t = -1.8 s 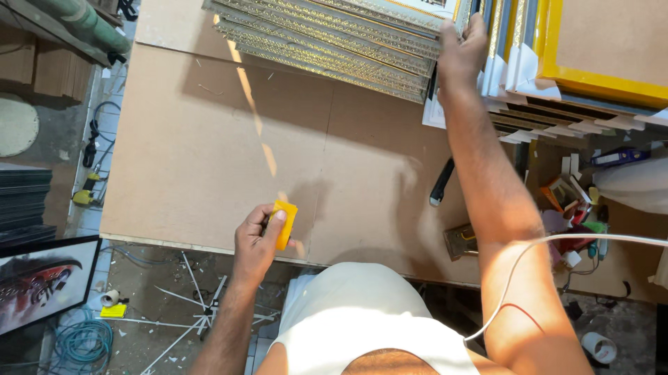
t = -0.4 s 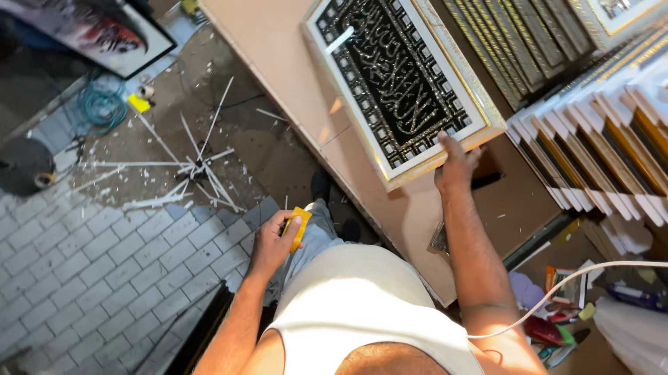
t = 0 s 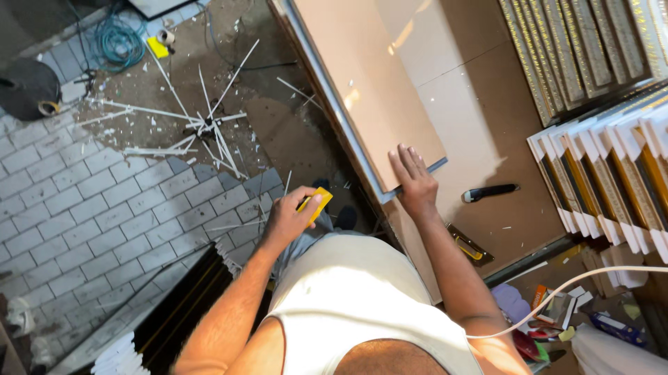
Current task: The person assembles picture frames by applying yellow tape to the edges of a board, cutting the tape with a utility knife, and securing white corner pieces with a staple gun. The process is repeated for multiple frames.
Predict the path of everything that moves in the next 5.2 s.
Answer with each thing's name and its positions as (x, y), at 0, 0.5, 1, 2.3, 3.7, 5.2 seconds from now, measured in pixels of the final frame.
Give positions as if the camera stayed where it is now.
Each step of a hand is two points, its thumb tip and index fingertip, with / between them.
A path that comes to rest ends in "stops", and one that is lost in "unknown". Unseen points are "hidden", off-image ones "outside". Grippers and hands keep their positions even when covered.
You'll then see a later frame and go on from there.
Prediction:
picture frame with brown backing board: (360, 78) (352, 93) (366, 105) stops
roll of yellow tape: (316, 204) (344, 194) (374, 205) (350, 209) (352, 206) (350, 166)
black utility knife: (491, 192) (491, 192) (491, 192) (491, 192) (487, 190) (402, 140)
left hand: (319, 197)/(318, 194) (348, 188)/(348, 186) (383, 201)/(380, 197) (360, 199)/(357, 201) (362, 195)/(355, 202) (380, 192)/(370, 169)
right hand: (406, 173)/(393, 152) (380, 192)/(370, 166) (386, 195)/(391, 195) (438, 154)/(444, 156) (479, 181)/(489, 176) (391, 184)/(372, 177)

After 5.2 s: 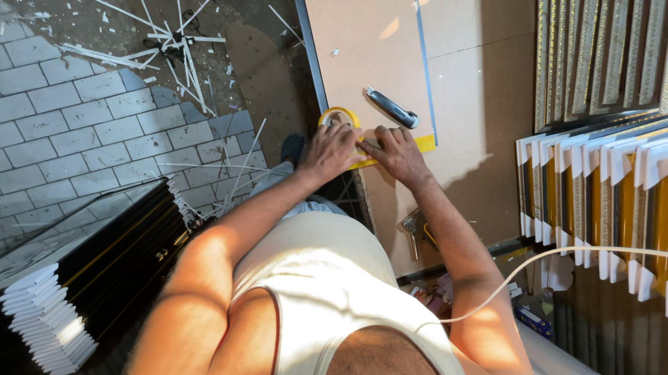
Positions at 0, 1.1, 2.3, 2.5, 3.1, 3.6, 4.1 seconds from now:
picture frame with brown backing board: (367, 52) (365, 38) (373, 53) stops
roll of yellow tape: (338, 123) (341, 130) (331, 79) (311, 55) outside outside outside
left hand: (364, 159)/(359, 131) (344, 166)/(361, 142) (315, 90)/(352, 92) (298, 69)/(335, 71) outside outside outside
right hand: (377, 153)/(359, 141) (405, 147)/(404, 137) (329, 100)/(338, 104) (330, 120)/(330, 122) (355, 167)/(356, 171) (357, 163)/(358, 169) (358, 160)/(358, 165)

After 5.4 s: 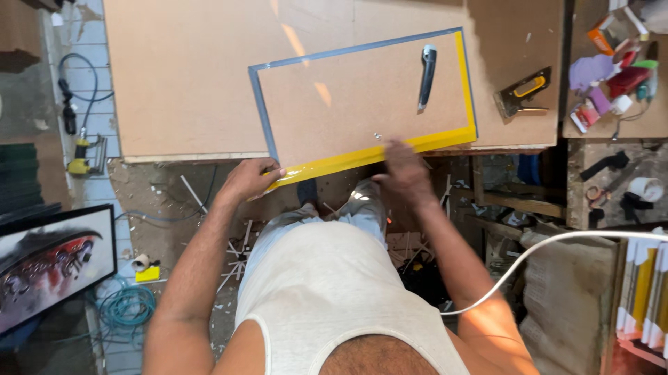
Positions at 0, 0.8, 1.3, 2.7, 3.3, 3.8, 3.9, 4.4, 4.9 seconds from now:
roll of yellow tape: (267, 183) (265, 178) (265, 181) (273, 146) (284, 156) (283, 158) (282, 157) (282, 158) (363, 97)
black utility knife: (426, 78) (333, 132) (283, 183) (331, 112) stops
left hand: (284, 173)/(277, 176) (280, 171)/(275, 168) (274, 170)/(272, 168) (302, 173)/(291, 150) (303, 172)/(300, 159) (299, 173)/(297, 157) (299, 173)/(297, 157) (302, 172)/(295, 152) (380, 100)/(374, 77)
right hand: (373, 177)/(388, 142) (333, 136)/(332, 124) (280, 192)/(276, 174) (400, 148)/(387, 137) (401, 152)/(387, 139) (424, 143)/(417, 128) (460, 137)/(460, 119) (469, 153)/(473, 136) (381, 103)/(383, 89)

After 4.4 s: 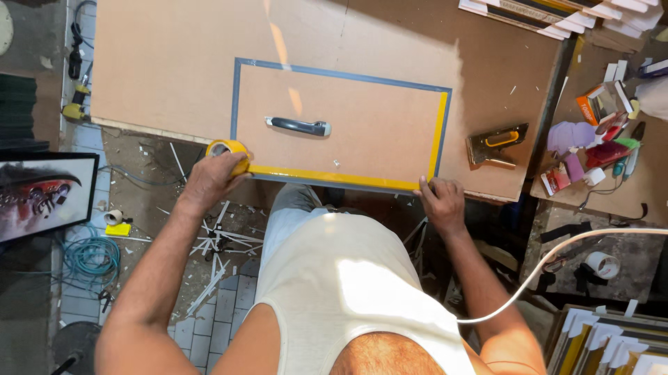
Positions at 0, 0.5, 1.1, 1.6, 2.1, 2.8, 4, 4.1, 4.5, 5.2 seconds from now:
picture frame with brown backing board: (338, 127) (338, 127) (338, 127) (338, 127) (338, 127) (337, 128) (338, 127) (338, 127) (340, 130) (326, 119)
roll of yellow tape: (229, 157) (304, 120) (252, 84) (267, 66) (234, 61) (232, 60) (214, 55) (217, 57) (224, 58) (226, 59)
left hand: (247, 174)/(242, 154) (316, 128)/(316, 104) (267, 91)/(264, 79) (268, 62)/(267, 61) (267, 61)/(263, 60) (267, 63)/(264, 58) (223, 59)/(225, 58) (225, 59)/(229, 58) (226, 60)/(232, 58) (228, 63)/(236, 60)
right hand: (415, 192)/(420, 177) (321, 129)/(327, 116) (441, 104)/(443, 107) (450, 89)/(452, 92) (447, 85)/(451, 90) (365, 94)/(412, 72) (338, 95)/(390, 72) (338, 95)/(390, 72) (340, 97)/(392, 74) (218, 95)/(268, 61)

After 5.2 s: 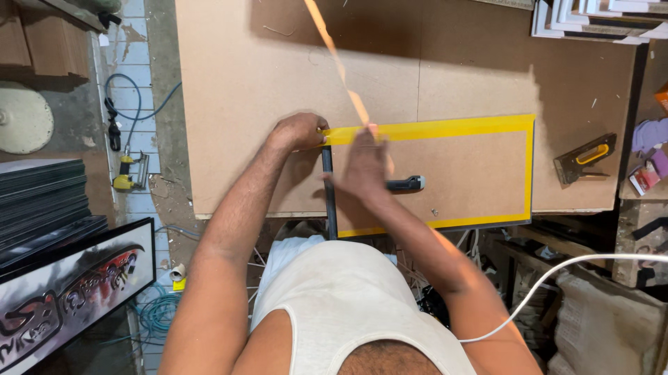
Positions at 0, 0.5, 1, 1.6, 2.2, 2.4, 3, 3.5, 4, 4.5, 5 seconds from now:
roll of yellow tape: (318, 136) (316, 136) (317, 135) (317, 133) (269, 154) (305, 154) (332, 136) stops
black utility knife: (401, 185) (382, 185) (333, 165) (332, 162) (377, 174) stops
left hand: (323, 141)/(326, 134) (324, 142)/(319, 133) (324, 142)/(322, 134) (323, 142)/(320, 132) (277, 149)/(266, 131) (327, 159)/(307, 138) (361, 154)/(343, 126) (360, 151)/(337, 121) (360, 152)/(337, 122) stops
right hand: (322, 175)/(362, 132) (372, 199)/(384, 177) (327, 160)/(339, 158) (327, 162)/(338, 163) (364, 162)/(365, 140) (368, 170)/(371, 143) (540, 132)/(543, 125) (416, 146)/(413, 132) (544, 129)/(550, 125) (550, 227)/(551, 208) (533, 149)/(572, 112)

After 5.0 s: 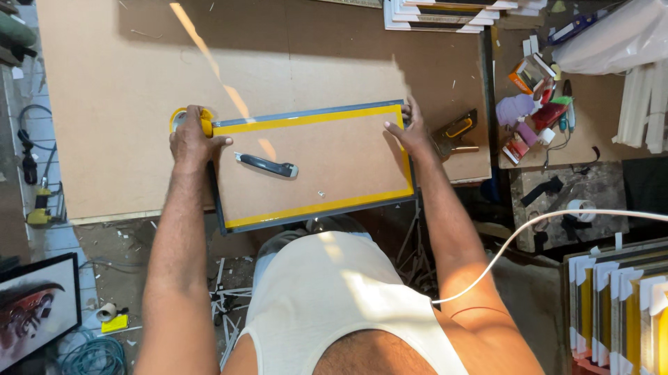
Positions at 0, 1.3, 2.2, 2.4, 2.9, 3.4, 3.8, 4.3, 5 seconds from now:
roll of yellow tape: (193, 122) (190, 124) (191, 124) (190, 124) (190, 124) (215, 171) (206, 217) (217, 240) (212, 235)
left hand: (231, 142)/(201, 115) (229, 141)/(200, 113) (229, 142)/(199, 113) (230, 142)/(199, 113) (230, 141)/(199, 113) (225, 166)/(218, 156) (228, 211)/(205, 197) (228, 229)/(210, 226) (213, 224)/(216, 231)
right hand: (379, 119)/(407, 84) (429, 354)/(422, 342) (432, 358)/(436, 348) (447, 364)/(450, 356) (440, 356)/(439, 349) (321, 185)/(319, 177) (233, 204)/(223, 194) (218, 157)/(225, 151) (187, 133)/(191, 128)

